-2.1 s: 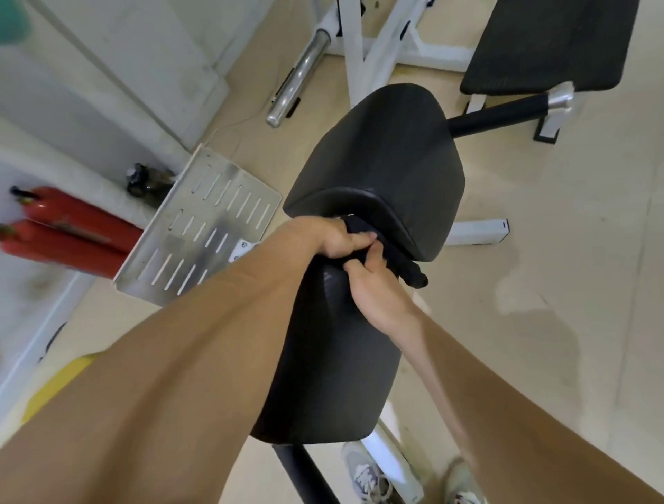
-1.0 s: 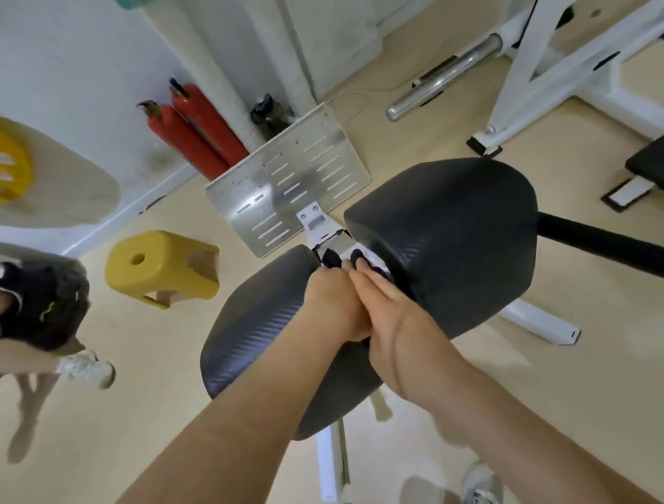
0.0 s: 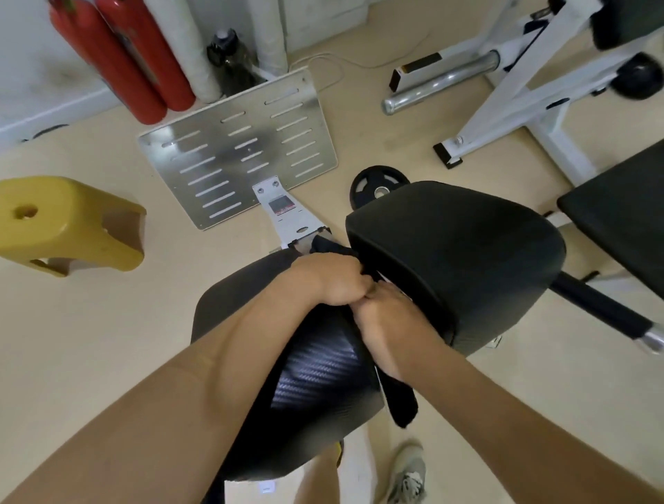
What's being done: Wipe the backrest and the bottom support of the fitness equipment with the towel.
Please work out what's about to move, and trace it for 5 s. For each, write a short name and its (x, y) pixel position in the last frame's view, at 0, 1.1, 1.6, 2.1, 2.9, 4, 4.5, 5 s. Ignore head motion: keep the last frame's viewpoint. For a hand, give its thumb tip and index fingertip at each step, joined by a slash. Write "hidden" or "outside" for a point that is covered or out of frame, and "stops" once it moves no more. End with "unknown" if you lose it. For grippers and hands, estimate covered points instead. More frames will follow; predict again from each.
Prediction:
dark navy towel: (365, 270) (405, 336) (382, 340) (303, 393) (274, 423) (274, 433) (270, 398) (271, 360)
left hand: (368, 275)/(357, 284) (398, 373)/(386, 367) (371, 355)/(372, 344) (295, 383)/(288, 389) (275, 441)/(260, 446) (283, 450)/(251, 445) (273, 415)/(254, 405) (272, 371)/(252, 362)
right hand: (351, 295)/(351, 287) (385, 344)/(389, 339) (381, 357)/(381, 347) (311, 382)/(312, 375) (283, 450)/(269, 432) (277, 441)/(262, 431) (279, 424)/(263, 410) (280, 388)/(271, 368)

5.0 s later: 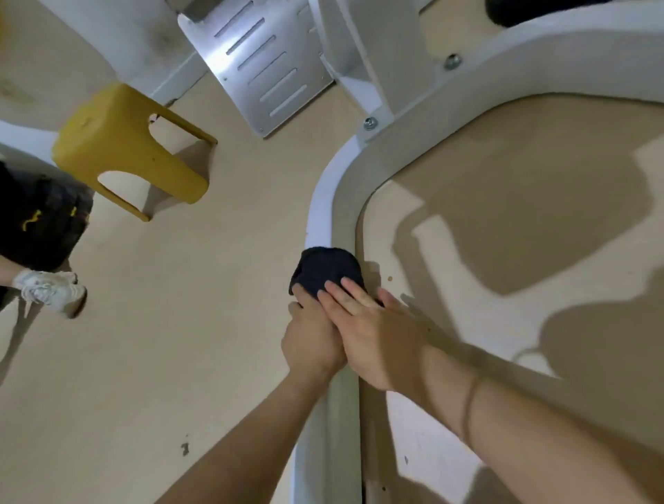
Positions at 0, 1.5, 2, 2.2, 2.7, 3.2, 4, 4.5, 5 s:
dark navy towel: (327, 274) (345, 261) (364, 203) (360, 211) (345, 269) (345, 318) (311, 330) (305, 320) (327, 259)
left hand: (335, 306)/(296, 283) (350, 254)/(332, 204) (370, 169)/(351, 137) (352, 187)/(335, 144) (345, 230)/(330, 182) (341, 290)/(322, 245) (319, 362)/(322, 374) (330, 342)/(310, 349) (335, 326)/(318, 316)
right hand: (343, 332)/(320, 285) (332, 303)/(338, 258) (335, 246)/(336, 214) (351, 252)/(340, 239) (338, 310)/(341, 276) (334, 347)/(342, 329) (320, 390)/(282, 349) (322, 342)/(294, 325) (305, 263)/(288, 247)

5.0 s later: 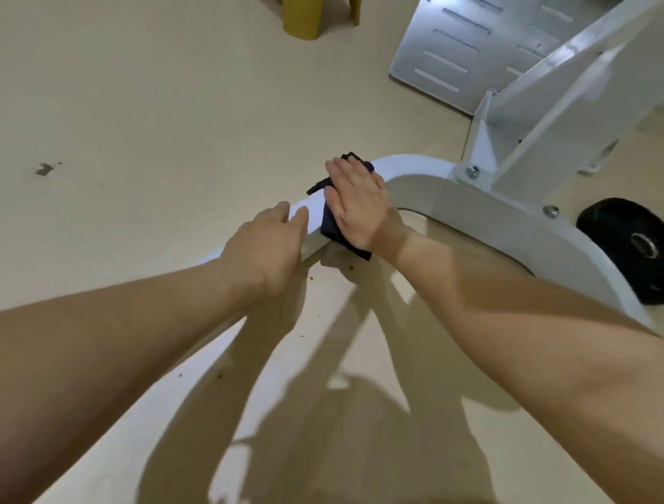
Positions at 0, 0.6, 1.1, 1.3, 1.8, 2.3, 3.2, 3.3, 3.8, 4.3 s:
dark navy towel: (340, 206) (430, 165) (442, 177) (464, 200) (516, 229) (539, 206) (425, 231) (450, 244) (495, 266) (568, 271)
left hand: (293, 248)/(291, 228) (309, 240)/(317, 187) (322, 239)/(323, 185) (317, 241)/(326, 185) (397, 246)/(420, 214) (553, 208)/(543, 187) (409, 183)/(418, 192) (447, 206)/(448, 210) (479, 235)/(498, 249) (569, 265)/(572, 238)
right hand: (328, 187)/(329, 163) (431, 190)/(423, 149) (455, 208)/(443, 184) (494, 221)/(483, 213) (538, 231)/(541, 223) (561, 182)/(536, 200) (413, 250)/(419, 240) (425, 247)/(435, 239) (473, 266)/(482, 267) (576, 287)/(596, 281)

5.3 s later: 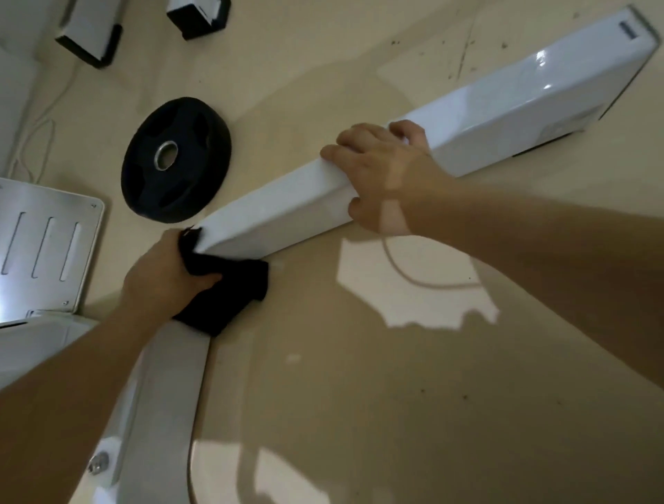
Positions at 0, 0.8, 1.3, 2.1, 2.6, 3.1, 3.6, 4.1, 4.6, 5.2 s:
dark navy towel: (220, 286) (361, 197) (411, 154) (573, 74) (373, 175) (535, 114) (335, 195) (330, 203) (199, 293) (199, 289)
left hand: (228, 273)/(196, 239) (359, 209)/(322, 163) (331, 152)/(357, 113) (583, 88)/(569, 6) (359, 210)/(334, 166) (536, 132)/(498, 74) (327, 222)/(282, 184) (330, 200)/(304, 174) (198, 313)/(152, 288) (178, 309)/(153, 264)
right hand: (354, 201)/(327, 151) (386, 190)/(358, 130) outside (600, 90)/(621, 11) (424, 145)/(405, 101) (531, 128)/(541, 11) (405, 186)/(346, 142) (330, 206)/(311, 142) (335, 203)/(306, 152) (303, 256)/(258, 205)

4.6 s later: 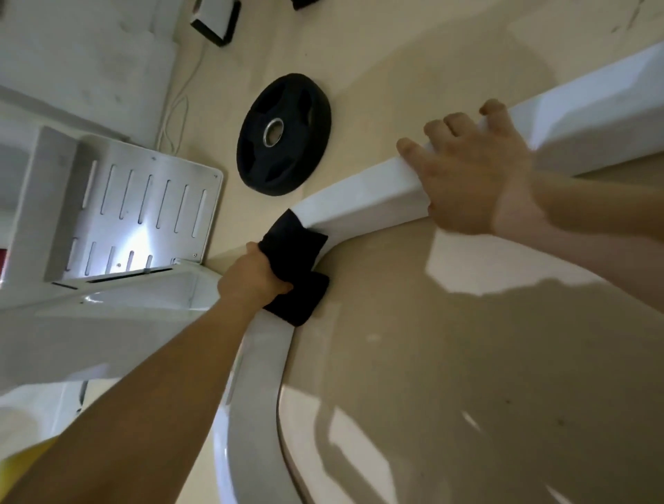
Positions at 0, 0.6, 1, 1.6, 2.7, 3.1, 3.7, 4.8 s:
dark navy towel: (294, 265) (294, 262) (291, 271) (285, 367) (487, 181) (662, 113) (650, 122) (183, 419)
left hand: (292, 283)/(257, 256) (276, 278)/(260, 237) (285, 305)/(284, 261) (239, 423)/(261, 380) (512, 171)/(458, 136) (582, 156)/(544, 85) (558, 141)/(567, 55) (136, 434)/(136, 408)
right hand: (433, 195)/(409, 138) (394, 248)/(355, 194) (347, 370)/(321, 313) (294, 401)/(290, 336) (507, 164)/(488, 94) outside (662, 104)/(638, 5) (216, 378)/(197, 348)

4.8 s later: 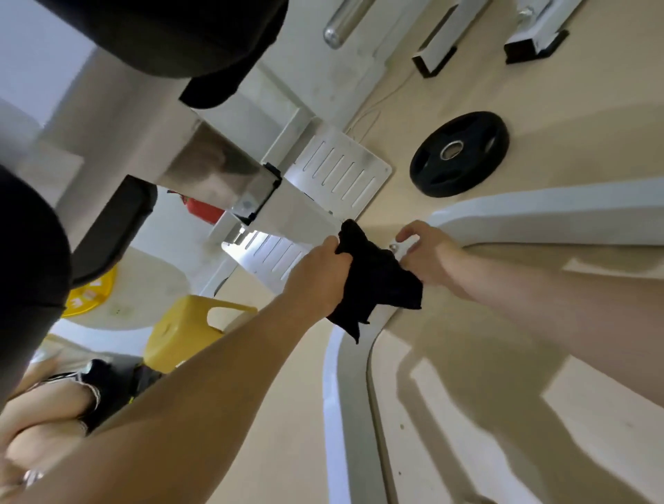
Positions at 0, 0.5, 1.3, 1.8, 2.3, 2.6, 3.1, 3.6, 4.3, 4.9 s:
dark navy towel: (370, 279) (320, 239) (344, 236) (371, 261) (326, 217) (325, 250) (370, 278) (371, 285) (347, 280) (363, 417)
left hand: (344, 275)/(345, 264) (303, 272)/(301, 235) (329, 232)/(330, 215) (378, 260)/(375, 252) (335, 235)/(340, 225) (318, 261)/(323, 251) (360, 282)/(362, 274) (357, 288)/(358, 290) (346, 289)/(351, 284) (360, 399)/(360, 401)
right hand: (402, 262)/(395, 244) (328, 249)/(319, 228) (367, 261)/(366, 233) (377, 275)/(375, 263) (340, 248)/(346, 209) (320, 249)/(327, 214) (371, 270)/(378, 247) (380, 283)/(385, 243) (347, 286)/(344, 269) (359, 435)/(359, 441)

